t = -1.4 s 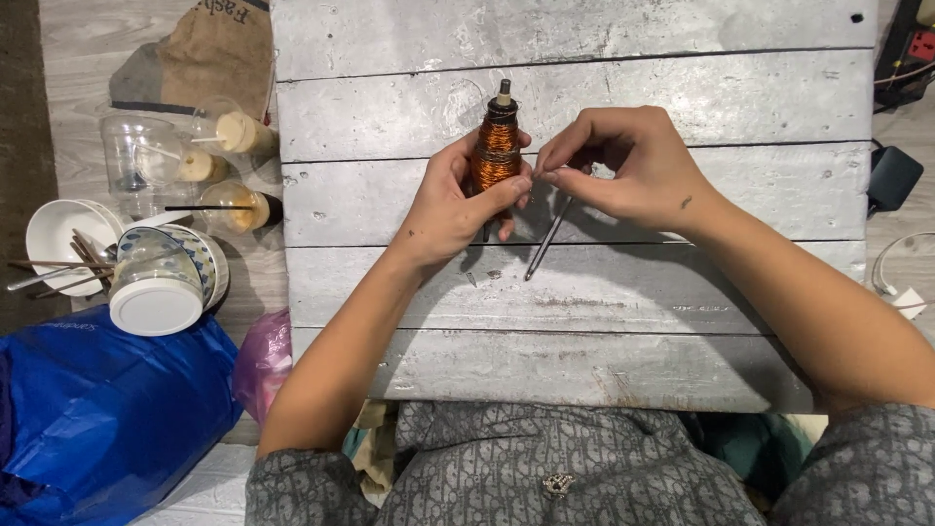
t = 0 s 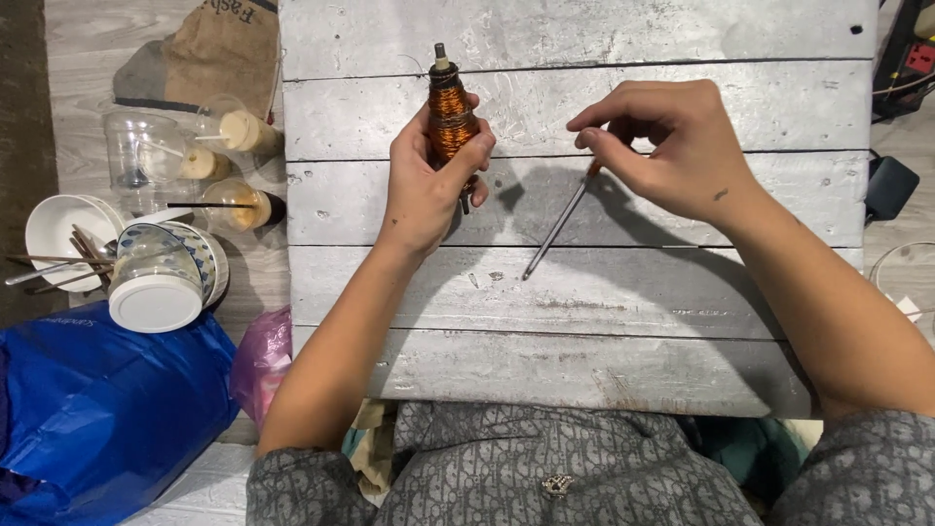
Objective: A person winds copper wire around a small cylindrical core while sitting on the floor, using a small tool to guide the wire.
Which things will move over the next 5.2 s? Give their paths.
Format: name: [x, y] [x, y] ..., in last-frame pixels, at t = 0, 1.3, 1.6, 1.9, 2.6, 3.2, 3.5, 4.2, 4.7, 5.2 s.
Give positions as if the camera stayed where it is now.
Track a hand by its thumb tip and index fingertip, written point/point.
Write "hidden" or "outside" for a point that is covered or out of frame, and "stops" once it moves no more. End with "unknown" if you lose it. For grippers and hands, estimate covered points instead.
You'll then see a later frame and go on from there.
large copper wire spool on a core: [451, 123] [386, 91] [362, 89] [346, 84] [329, 85] [394, 95] [444, 116] [497, 162] [550, 196] [512, 146]
thin metal rod with a small copper coil: [564, 218] [567, 206] [642, 175] [693, 150] [707, 147] [720, 151] [732, 155] [732, 155] [732, 155] [689, 162]
left hand: [491, 143]/[480, 99] [423, 95]/[407, 58] [397, 79]/[381, 60] [382, 73]/[365, 56] [367, 82]/[350, 58] [423, 105]/[410, 81] [473, 142]/[464, 111] [484, 185]/[491, 134] [531, 172]/[558, 145] [496, 135]/[508, 107]
right hand: [588, 142]/[575, 135] [573, 165]/[597, 181] [637, 143]/[662, 157] [704, 107]/[717, 122] [703, 105]/[726, 120] [619, 128]/[633, 104] [508, 162]/[510, 151] [556, 196]/[556, 204] [599, 114]/[598, 118] [538, 200]/[545, 202]

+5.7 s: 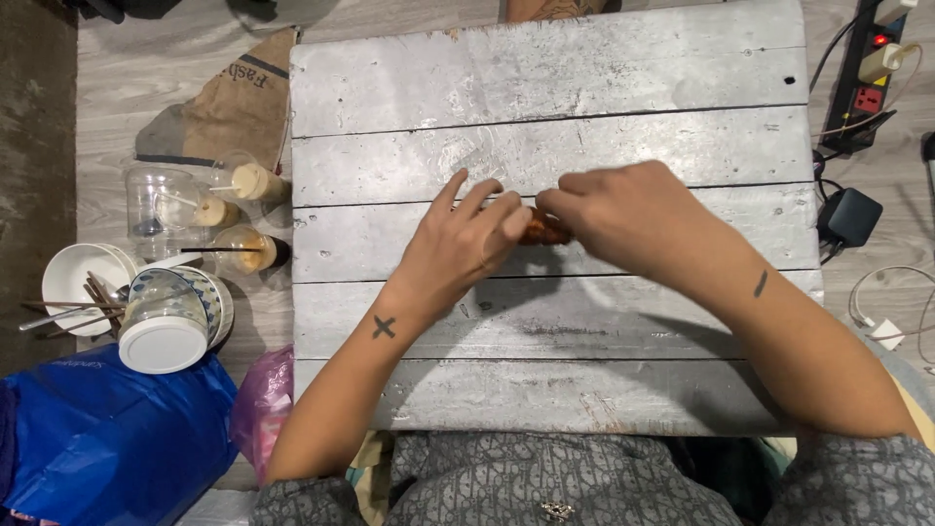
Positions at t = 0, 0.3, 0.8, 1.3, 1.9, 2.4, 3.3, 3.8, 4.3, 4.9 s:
large copper wire spool on a core: [526, 226] [533, 232] [498, 209] [532, 253] [496, 208] [467, 177] [427, 152] [426, 152] [424, 148] [387, 132]
thin metal rod with a small copper coil: [640, 212] [640, 220] [640, 238] [643, 208] [643, 208] [583, 203] [591, 205] [602, 198] [633, 186] [675, 151]
left hand: [513, 219]/[524, 205] [519, 227]/[526, 224] [482, 205]/[501, 186] [521, 234]/[539, 219] [503, 216]/[510, 175] [495, 196]/[488, 159] [446, 166]/[448, 144] [444, 165]/[449, 138] [433, 165]/[450, 142] [396, 144]/[410, 121]
right hand: [572, 204]/[562, 207] [559, 201]/[542, 199] [541, 259]/[546, 266] [556, 218]/[560, 224] [548, 200]/[529, 185] [523, 225]/[523, 193] [546, 198]/[542, 188] [560, 190]/[554, 179] [590, 173]/[583, 167] [632, 126]/[631, 121]

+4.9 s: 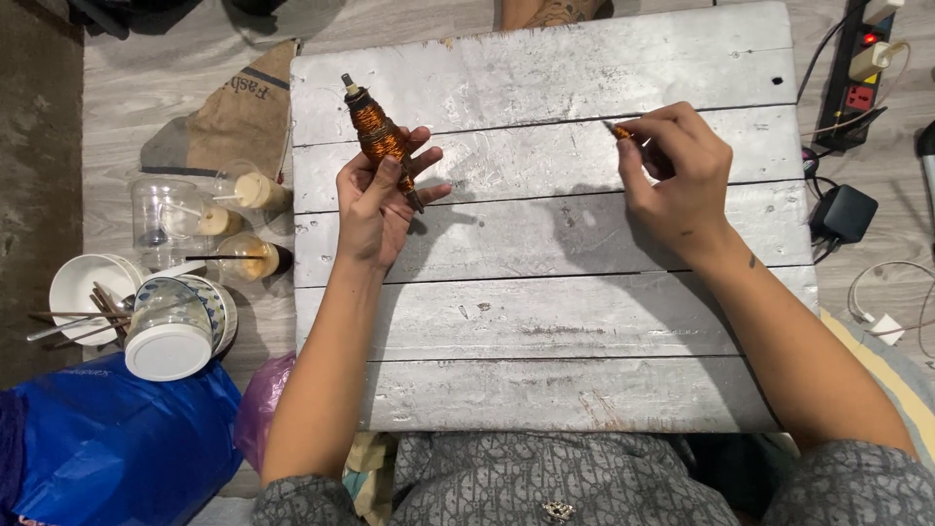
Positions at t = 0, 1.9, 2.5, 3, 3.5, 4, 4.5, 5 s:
large copper wire spool on a core: [383, 143] [401, 140] [412, 142] [419, 143] [448, 151] [451, 153] [497, 202] [489, 188]
thin metal rod with a small copper coil: [660, 156] [664, 160] [664, 160] [664, 160] [664, 160] [654, 167] [642, 189] [617, 202]
left hand: [392, 154]/[405, 132] [414, 151]/[419, 135] [428, 158]/[431, 142] [434, 160]/[437, 146] [462, 170]/[467, 157] [465, 183]/[453, 150] [468, 208]/[490, 147] [472, 185]/[479, 154]

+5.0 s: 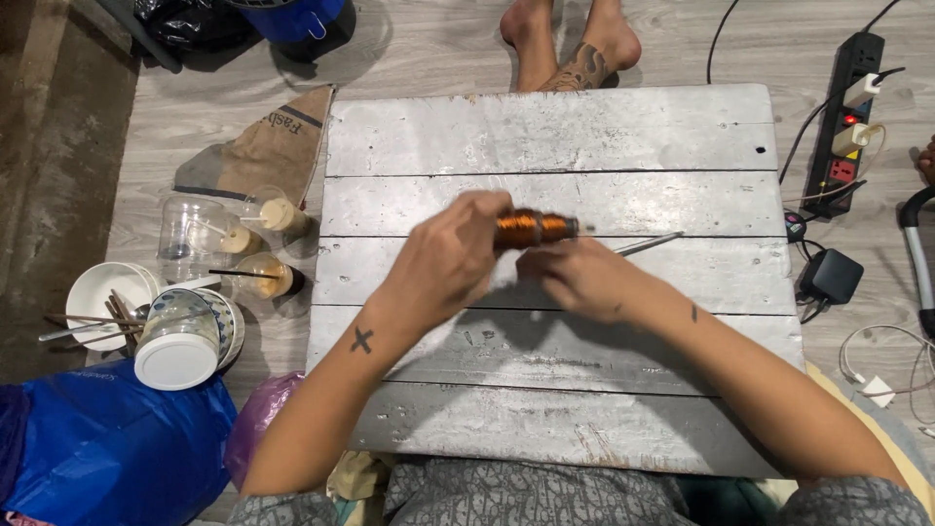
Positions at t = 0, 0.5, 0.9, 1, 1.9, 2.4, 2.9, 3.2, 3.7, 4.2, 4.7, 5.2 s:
large copper wire spool on a core: [511, 229] [538, 273] [533, 275] [526, 260] [334, 153] [262, 153] [265, 155] [265, 154] [396, 164] [464, 207] [511, 255] [503, 229]
thin metal rod with a small copper coil: [625, 250] hidden hidden hidden [622, 213] [710, 188] [724, 182] [722, 188] [724, 201] stops
left hand: [496, 226]/[505, 199] [517, 264]/[531, 248] [514, 254]/[539, 228] [508, 244]/[530, 217] [361, 157]/[345, 135] [282, 149]/[275, 143] [284, 149]/[284, 144] [286, 149]/[284, 146] [414, 180]/[408, 162] [474, 227]/[468, 205] [488, 270]/[502, 223] [497, 232]/[490, 215]
right hand: [534, 271]/[532, 278] [568, 233]/[574, 236] [548, 219]/[535, 229] [546, 214]/[532, 227] [576, 208]/[569, 191] [670, 171]/[666, 152] [702, 145]/[703, 137] [699, 146]/[706, 150] [616, 182]/[614, 145] [514, 274]/[505, 277] [556, 230]/[529, 230] [526, 280]/[529, 278]

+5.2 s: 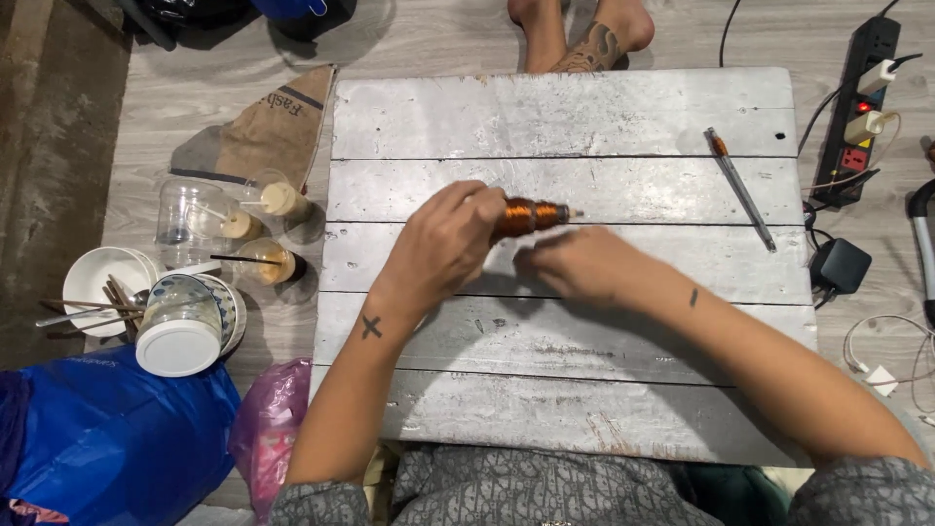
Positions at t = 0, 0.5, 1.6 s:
large copper wire spool on a core: [510, 218] [543, 254] [542, 257]
thin metal rod with a small copper coil: [741, 188] [719, 217] [627, 258]
left hand: [504, 221]/[497, 203] [524, 244]/[526, 239] [520, 247]/[545, 226]
right hand: [532, 269]/[534, 267] [562, 187]/[546, 189] [557, 219]/[547, 218]

